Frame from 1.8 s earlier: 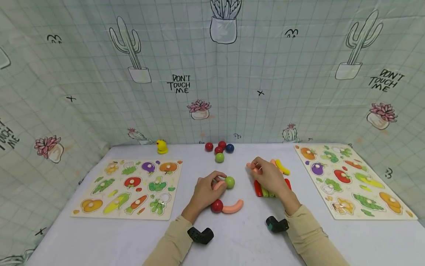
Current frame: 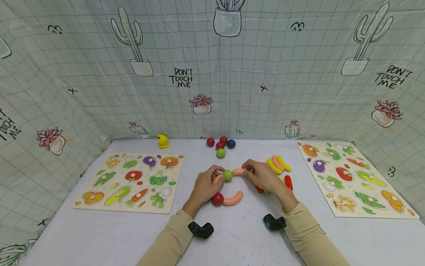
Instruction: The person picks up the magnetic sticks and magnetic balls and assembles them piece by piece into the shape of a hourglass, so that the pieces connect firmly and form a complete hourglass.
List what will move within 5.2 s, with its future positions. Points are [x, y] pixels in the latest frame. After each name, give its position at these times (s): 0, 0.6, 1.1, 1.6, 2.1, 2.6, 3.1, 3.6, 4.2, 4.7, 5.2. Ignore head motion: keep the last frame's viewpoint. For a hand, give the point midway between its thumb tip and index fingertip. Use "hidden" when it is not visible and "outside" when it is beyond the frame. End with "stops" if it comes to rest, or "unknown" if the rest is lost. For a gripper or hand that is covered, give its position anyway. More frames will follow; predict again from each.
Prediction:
green magnetic ball: [220, 153] [220, 153] [220, 153] [220, 153] [220, 153] [220, 153] [220, 153] [220, 153] [221, 155] [224, 154] [234, 163]
pink curved magnetic stick: [216, 180] [215, 179] hidden hidden hidden [211, 188] stops
pink curved magnetic stick: [241, 171] [238, 174] [236, 175] [234, 178] stops
left hand: [226, 173] [224, 170] [236, 196] [235, 199] [236, 188] [219, 171] stops
right hand: [244, 171] [241, 175] [239, 176] [237, 177] [236, 176] [237, 166] [232, 157] [223, 150] [221, 156] [224, 155] [234, 163]

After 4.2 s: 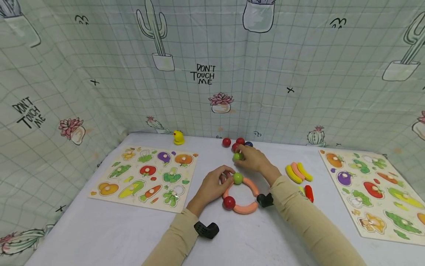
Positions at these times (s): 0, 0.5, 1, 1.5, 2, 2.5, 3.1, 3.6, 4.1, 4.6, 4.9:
green magnetic ball: [238, 157] [241, 157] [251, 167] [259, 182] [260, 192] [260, 199] [259, 201] [260, 201] [259, 199] stops
pink curved magnetic stick: [226, 191] [226, 191] [226, 191] [228, 187] [230, 182] [229, 182] hidden hidden hidden [227, 192] [227, 194]
left hand: [235, 175] [235, 175] [235, 175] [243, 178] [251, 210] [250, 209] [252, 188] [258, 189] [258, 189] [241, 168] [237, 178]
right hand: [237, 157] [241, 157] [251, 167] [259, 182] [258, 193] [258, 200] [258, 203] [260, 201] [259, 200] [263, 188] [285, 185]

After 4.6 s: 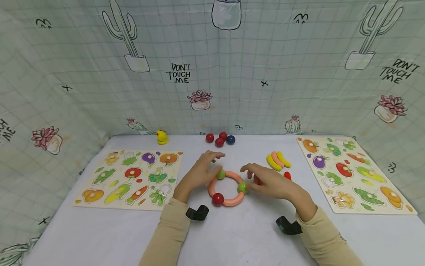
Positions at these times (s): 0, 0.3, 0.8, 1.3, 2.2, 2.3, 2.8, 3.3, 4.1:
red magnetic ball: [218, 199] [218, 199] [215, 189] stops
green magnetic ball: [220, 174] [220, 174] [226, 167] stops
pink curved magnetic stick: [233, 202] [233, 202] [231, 196] [230, 192] stops
pink curved magnetic stick: [212, 186] [212, 188] [215, 174] [215, 172] [215, 172] [215, 172] hidden hidden hidden
red straight magnetic stick: [288, 177] [288, 177] [288, 177] [289, 180] [289, 179] [289, 175] [281, 167] [272, 164] [259, 167]
left hand: [224, 162] [221, 172] [225, 166] stops
right hand: [245, 179] [265, 175] [285, 174] [283, 173] [284, 171] [285, 168] [280, 161] [271, 159] [260, 162]

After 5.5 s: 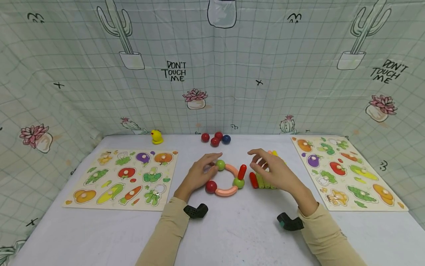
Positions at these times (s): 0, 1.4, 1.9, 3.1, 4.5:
red magnetic ball: [211, 187] [212, 198] [216, 199] [235, 195] [235, 193]
green magnetic ball: [220, 165] [212, 170] hidden [205, 190] [205, 190]
green magnetic ball: [238, 183] [233, 182] [231, 178] [223, 172] [223, 171]
pink curved magnetic stick: [226, 192] [228, 196] [231, 193] [235, 181] [235, 179]
pink curved magnetic stick: hidden [203, 190] [205, 193] [219, 200] [220, 199]
pink curved magnetic stick: [232, 170] [225, 173] [222, 172] hidden [213, 174]
red straight magnetic stick: [242, 172] [235, 171] [231, 167] [220, 163] [223, 161]
left hand: [222, 161] [222, 170] [223, 170] [220, 169] [220, 169]
right hand: [250, 161] [274, 176] [274, 176] [274, 176] [274, 172]

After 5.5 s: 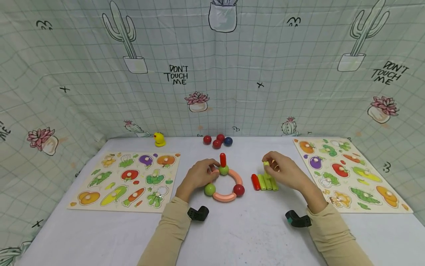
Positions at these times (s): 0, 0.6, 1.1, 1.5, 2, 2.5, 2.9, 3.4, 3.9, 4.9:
red magnetic ball: [239, 190] [239, 190] [239, 190] [239, 190] [239, 190] [239, 188] [239, 188] [241, 187] [240, 178] [239, 173]
green magnetic ball: [210, 190] [210, 190] [210, 190] [210, 190] [210, 190] [210, 187] [211, 190] [213, 194] [218, 192] [228, 195]
green magnetic ball: [224, 170] [224, 170] [224, 170] [224, 170] [224, 170] [223, 168] [222, 169] [220, 171] [217, 168] [213, 174]
pink curved magnetic stick: [236, 177] [236, 177] [236, 177] [236, 177] [236, 177] [235, 173] [234, 174] [233, 174] [230, 169] [226, 169]
pink curved magnetic stick: [224, 198] [224, 198] [224, 198] [224, 198] [224, 198] [225, 195] [226, 196] [229, 198] [234, 192] [241, 186]
pink curved magnetic stick: [214, 174] [214, 174] [214, 174] [214, 174] [214, 174] [214, 172] [212, 177] [210, 184] [211, 183] [215, 189]
red straight magnetic stick: [223, 160] [223, 160] [223, 160] [223, 160] [223, 160] [222, 158] [221, 159] [218, 162] [214, 161] [210, 166]
lime green straight magnetic stick: [267, 166] [260, 170] [252, 175] [247, 176] [241, 178] [241, 177] [241, 177] [242, 177] [241, 168] [239, 163]
left hand: [221, 169] [221, 169] [221, 169] [221, 168] [221, 168] [220, 168] [223, 167] [223, 169] [219, 167] [212, 169]
right hand: [265, 164] [258, 166] [251, 171] [247, 172] [242, 175] [248, 174] [259, 169] [262, 169] [262, 172] [271, 173]

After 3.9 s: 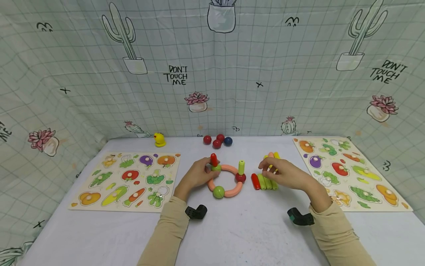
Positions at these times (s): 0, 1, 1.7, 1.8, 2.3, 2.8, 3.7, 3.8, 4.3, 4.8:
red magnetic ball: [240, 177] [239, 172] [237, 172] [236, 173] [236, 173] [233, 174] [226, 169] stops
green magnetic ball: [218, 192] [228, 194] [233, 197] [235, 198] [236, 198] [238, 200] [240, 190] stops
green magnetic ball: [216, 168] [213, 174] [212, 179] [212, 182] [212, 183] [211, 188] stops
pink curved magnetic stick: [230, 168] [226, 168] [224, 171] [223, 172] [224, 172] [220, 176] [216, 175] stops
pink curved magnetic stick: [234, 191] [241, 186] [242, 186] [243, 186] [243, 186] [242, 186] [238, 176] stops
pink curved magnetic stick: [211, 183] [215, 188] [217, 194] [219, 196] [220, 197] [222, 202] [226, 197] stops
red straight magnetic stick: [214, 160] [210, 166] [210, 172] [210, 174] [212, 176] [212, 181] stops
lime green straight magnetic stick: [241, 168] [239, 163] [237, 163] [235, 163] [235, 164] [231, 165] [224, 161] stops
left hand: [219, 167] [212, 168] [212, 170] [212, 172] [223, 168] [224, 171] [222, 169] [221, 169] [228, 163] [227, 162]
right hand: [262, 171] [271, 172] stops

